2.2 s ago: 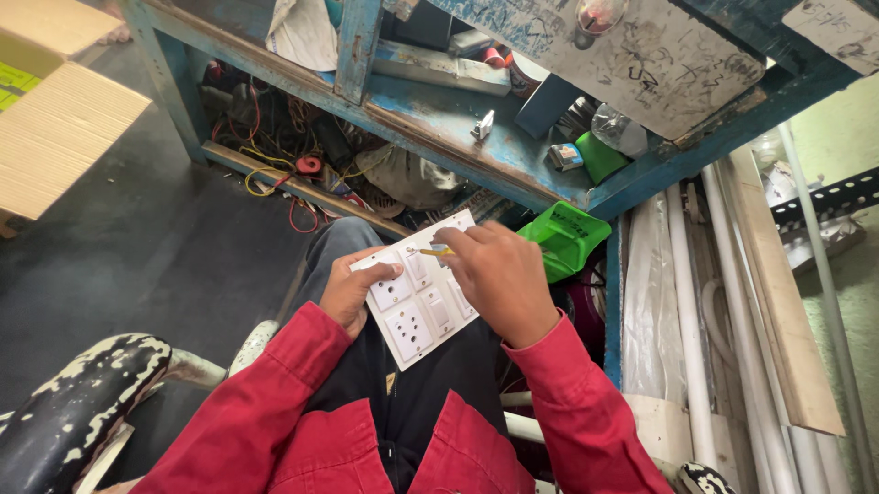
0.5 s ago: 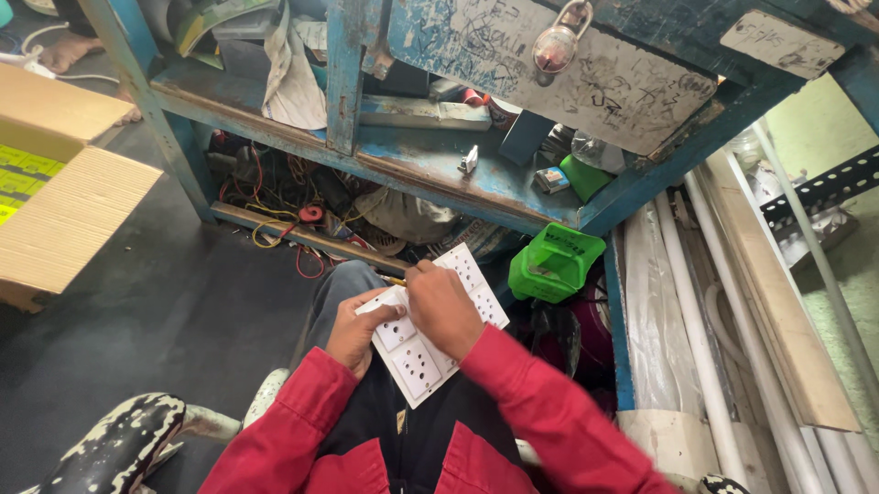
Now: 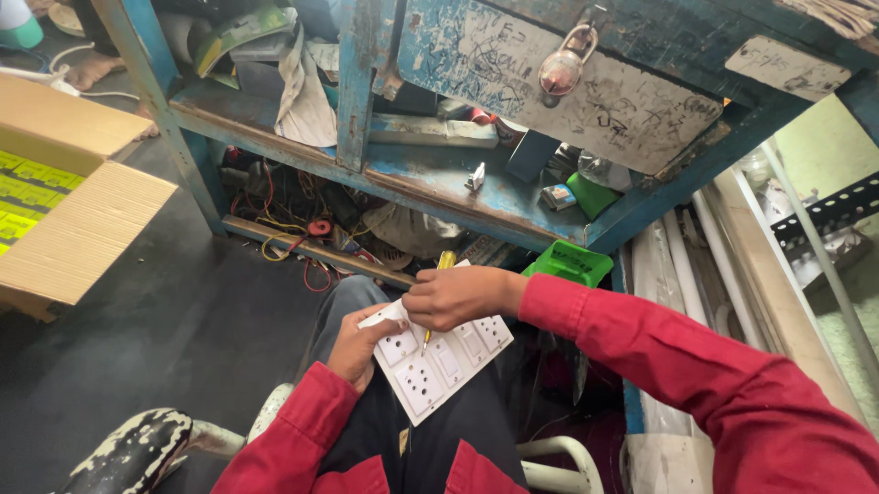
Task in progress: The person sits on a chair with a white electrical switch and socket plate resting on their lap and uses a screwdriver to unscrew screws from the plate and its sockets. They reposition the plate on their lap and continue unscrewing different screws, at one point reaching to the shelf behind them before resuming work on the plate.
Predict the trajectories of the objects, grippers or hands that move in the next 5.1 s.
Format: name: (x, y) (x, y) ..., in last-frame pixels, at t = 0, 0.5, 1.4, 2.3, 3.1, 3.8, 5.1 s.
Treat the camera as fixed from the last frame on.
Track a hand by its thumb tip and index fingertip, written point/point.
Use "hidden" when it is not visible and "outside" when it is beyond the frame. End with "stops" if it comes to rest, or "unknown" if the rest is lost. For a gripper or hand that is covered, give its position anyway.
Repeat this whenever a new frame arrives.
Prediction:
white switch and socket plate: (435, 340) (435, 341) (429, 351) (413, 365) (432, 363) (420, 357) (412, 339)
yellow screwdriver: (438, 295) (414, 297) (489, 214) (494, 340) (499, 356) (499, 355) (514, 392)
left hand: (402, 327)/(408, 313) (403, 326)/(410, 311) (385, 325)/(392, 318) (345, 307)/(367, 329) (408, 141)/(429, 173) (420, 105)/(414, 138) (342, 298)/(354, 291)
right hand: (430, 317)/(427, 309) (412, 305)/(424, 301) (468, 217)/(470, 212) (465, 355)/(457, 341) (477, 351)/(478, 353) (477, 349)/(470, 350) (496, 390)/(487, 354)

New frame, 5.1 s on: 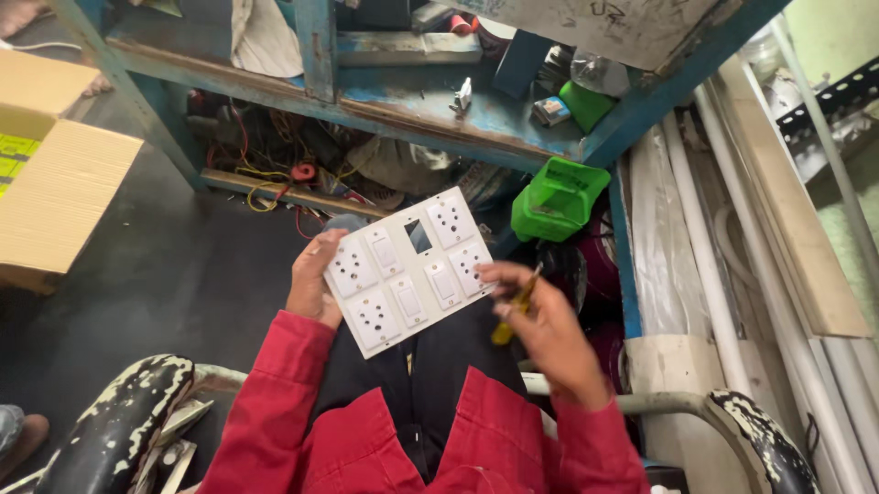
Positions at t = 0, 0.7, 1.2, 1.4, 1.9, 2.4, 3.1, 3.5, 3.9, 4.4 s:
yellow screwdriver: (514, 309) (435, 299) (426, 297) (414, 287) (402, 274) (417, 270) (417, 268) (401, 263) (419, 267) (401, 265)
left hand: (332, 237)/(344, 229) (365, 281)/(379, 252) (360, 279)/(372, 253) (362, 280)/(375, 254) (362, 276)/(372, 248) (366, 272)/(372, 247) (362, 271)/(376, 247) (357, 269)/(371, 243) (331, 234)/(370, 232) (320, 226)/(378, 228)
right hand: (496, 309)/(485, 276) (440, 316)/(441, 288) (430, 310)/(424, 284) (421, 302)/(426, 293) (414, 295)/(421, 280) (430, 279)/(433, 273) (426, 273)/(429, 283) (432, 273)/(430, 261) (431, 270)/(429, 282) (432, 278)/(424, 260)

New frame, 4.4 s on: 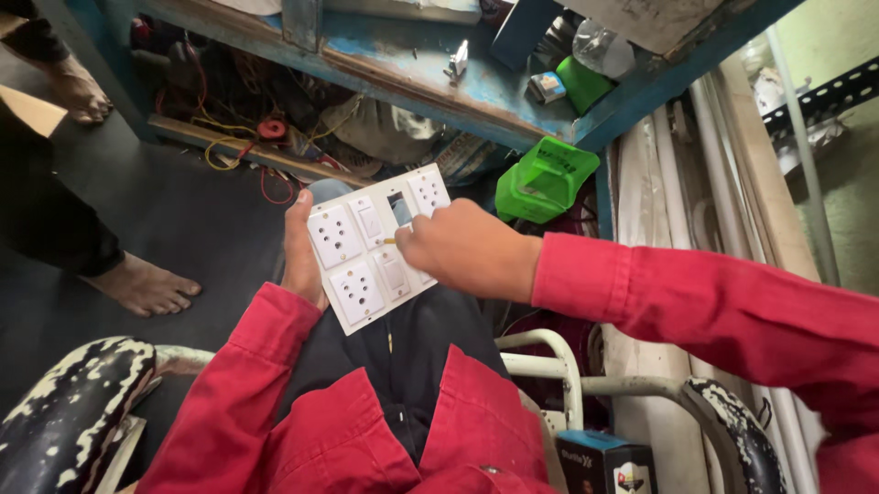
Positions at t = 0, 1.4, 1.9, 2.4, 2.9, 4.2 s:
yellow screwdriver: (393, 242) (398, 239) (422, 236) (409, 234) (408, 238) (398, 239)
right hand: (426, 257)/(417, 237) (430, 258)/(417, 239) (417, 246)/(431, 209) (415, 250)/(416, 222) (407, 250)/(410, 218) (405, 235)/(429, 240)

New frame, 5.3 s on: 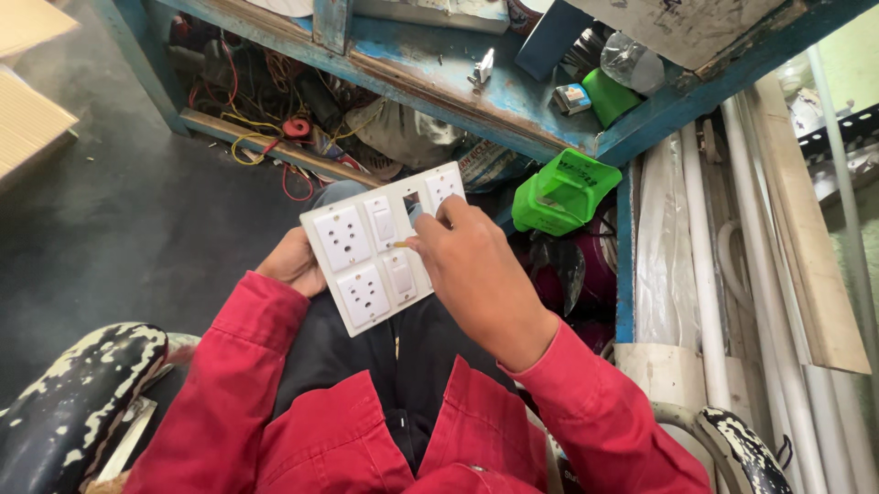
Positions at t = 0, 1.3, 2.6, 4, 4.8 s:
white switch and socket plate: (396, 247) (401, 268) (414, 260) (342, 292) (393, 240)
yellow screwdriver: (402, 244) (431, 265) (446, 247) (380, 289) (436, 251)
left hand: (337, 216)/(368, 210) (359, 273)/(375, 260) (374, 235)/(392, 228) (323, 275)/(338, 257) (376, 215)/(397, 197)
right hand: (413, 247)/(425, 241) (443, 277)/(456, 272) (450, 244)/(465, 237) (388, 299)/(396, 294) (444, 262)/(452, 246)

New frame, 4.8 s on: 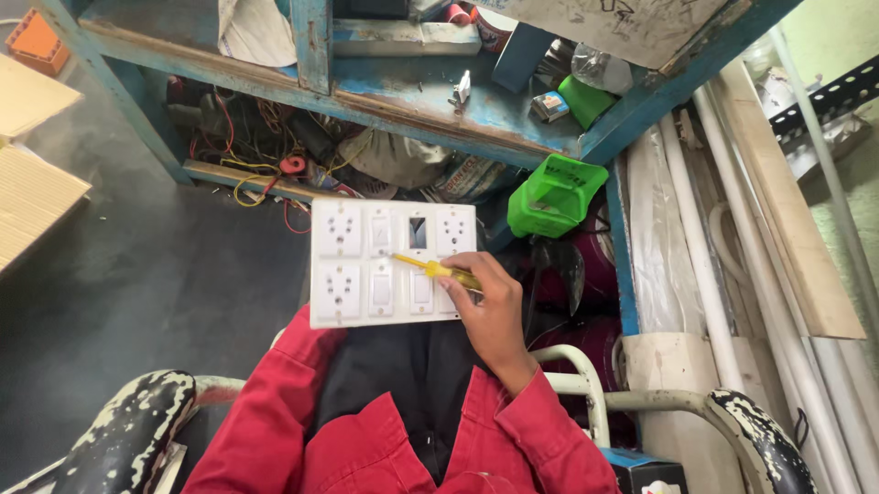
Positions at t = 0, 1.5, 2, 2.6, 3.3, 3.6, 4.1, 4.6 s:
yellow screwdriver: (434, 269) (386, 260) (392, 259) (394, 252) (399, 247) (391, 254) (393, 254) (402, 254)
left hand: (376, 241)/(394, 222) (365, 246)/(388, 234) (366, 247)/(395, 237) (368, 240)/(397, 228) (369, 254)/(393, 239) (373, 248)/(398, 236) (369, 254)/(393, 240) (370, 243)/(392, 222)
right hand: (443, 278)/(449, 263) (410, 258)/(395, 257) (410, 253)/(435, 249) (392, 266)/(392, 234) (390, 261)/(417, 234) (409, 251)/(402, 248) (403, 257)/(405, 244) (410, 254)/(425, 247)

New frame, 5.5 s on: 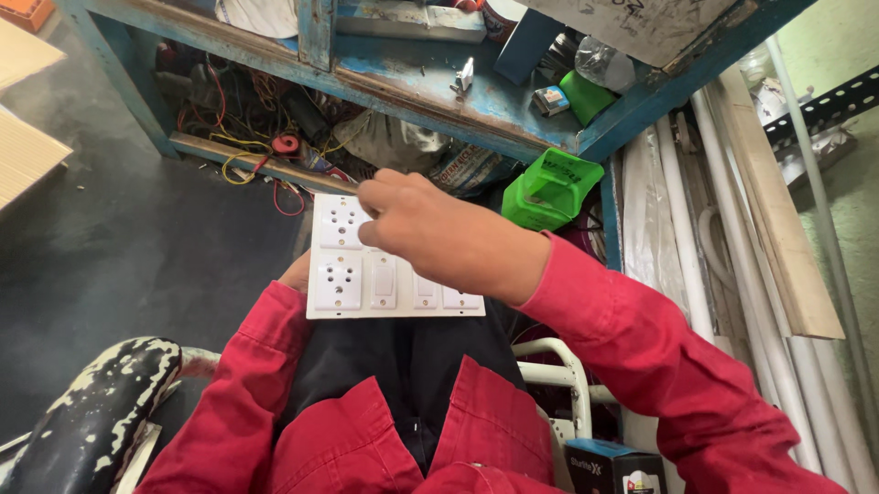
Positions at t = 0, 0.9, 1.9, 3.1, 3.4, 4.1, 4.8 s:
yellow screwdriver: hidden (384, 235) (386, 240) (386, 238) (386, 237) (406, 240) (420, 251)
left hand: (361, 237)/(380, 223) (372, 235)/(389, 221) (370, 225)/(394, 212) (379, 230)/(401, 214) (380, 231)/(402, 214) (382, 232)/(400, 216) (386, 241)/(409, 217)
right hand: (399, 245)/(382, 247) (388, 236)/(411, 206) (389, 239)/(413, 226) (399, 257)/(396, 251) (387, 235)/(407, 226) (418, 236)/(435, 235) (432, 250)/(422, 245)

